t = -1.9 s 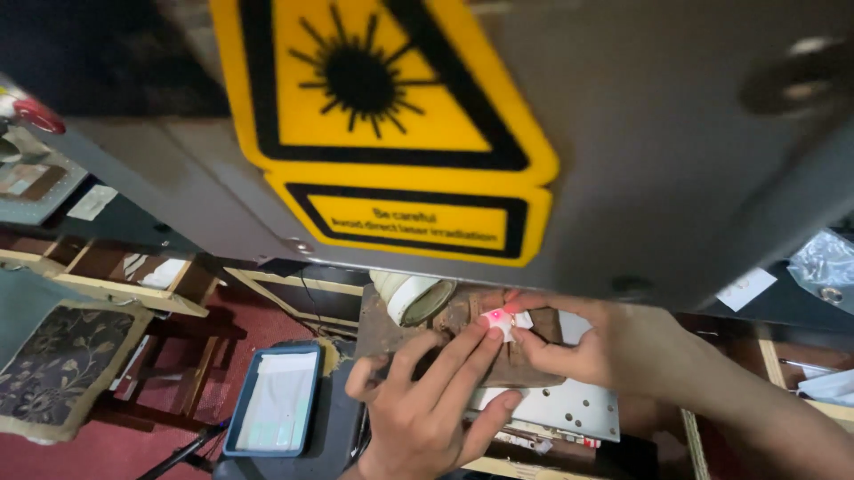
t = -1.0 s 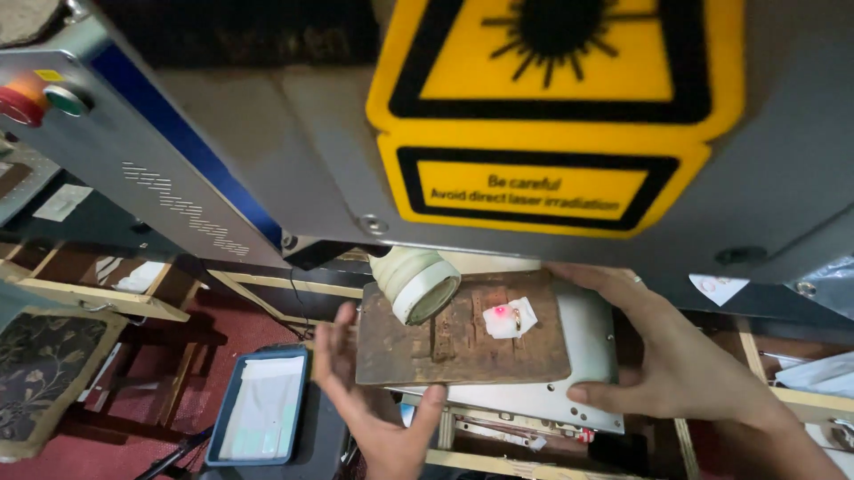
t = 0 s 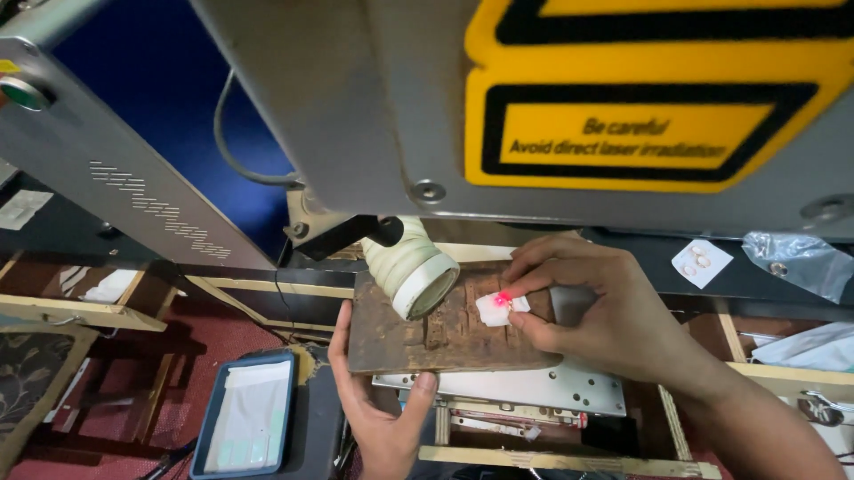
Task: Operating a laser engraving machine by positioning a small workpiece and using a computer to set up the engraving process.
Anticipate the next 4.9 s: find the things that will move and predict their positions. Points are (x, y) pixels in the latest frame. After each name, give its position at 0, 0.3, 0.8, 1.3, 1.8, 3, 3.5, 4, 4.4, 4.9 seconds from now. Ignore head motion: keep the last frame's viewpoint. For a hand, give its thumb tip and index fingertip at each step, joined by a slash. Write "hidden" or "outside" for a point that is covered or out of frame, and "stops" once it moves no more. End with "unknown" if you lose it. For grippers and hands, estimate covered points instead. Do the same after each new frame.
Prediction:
left hand: (425, 366)/(345, 307) (425, 368)/(344, 306) (422, 369)/(345, 301) (411, 362)/(335, 306) (407, 360)/(332, 303) (409, 360)/(342, 286) (412, 359)/(344, 289) (410, 361)/(341, 295) stops
right hand: (508, 318)/(505, 305) (521, 317)/(508, 282) (542, 377)/(538, 255) (630, 199)/(650, 173) (609, 197)/(618, 170) (535, 374)/(534, 253) stops

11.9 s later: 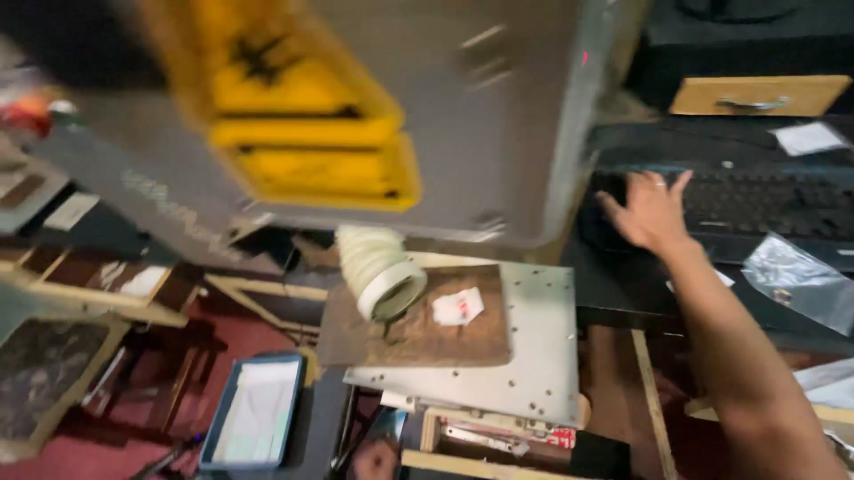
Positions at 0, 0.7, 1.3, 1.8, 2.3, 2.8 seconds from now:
right hand: (604, 195)/(622, 177) (503, 374)/(498, 249) (494, 367)/(496, 255) stops

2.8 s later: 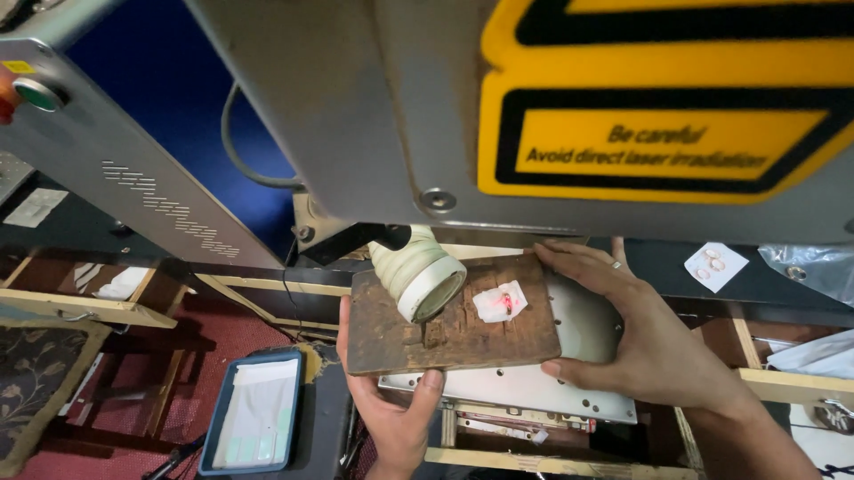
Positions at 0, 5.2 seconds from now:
brown wooden block: (452, 316) (456, 339)
small ring on white putty pad: (499, 301) (468, 315)

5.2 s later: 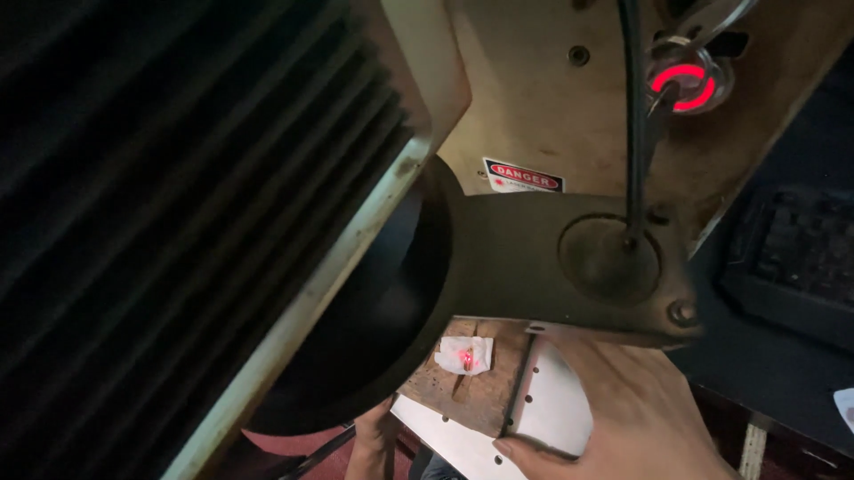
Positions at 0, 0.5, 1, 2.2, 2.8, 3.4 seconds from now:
brown wooden block: (451, 371) (451, 378) (450, 357) (446, 353) (418, 353) (416, 349)
right hand: (506, 444)/(549, 331) (507, 451)/(549, 351) (510, 442)/(540, 305) (519, 455)/(536, 298) (503, 443)/(513, 311) (501, 439)/(518, 325)

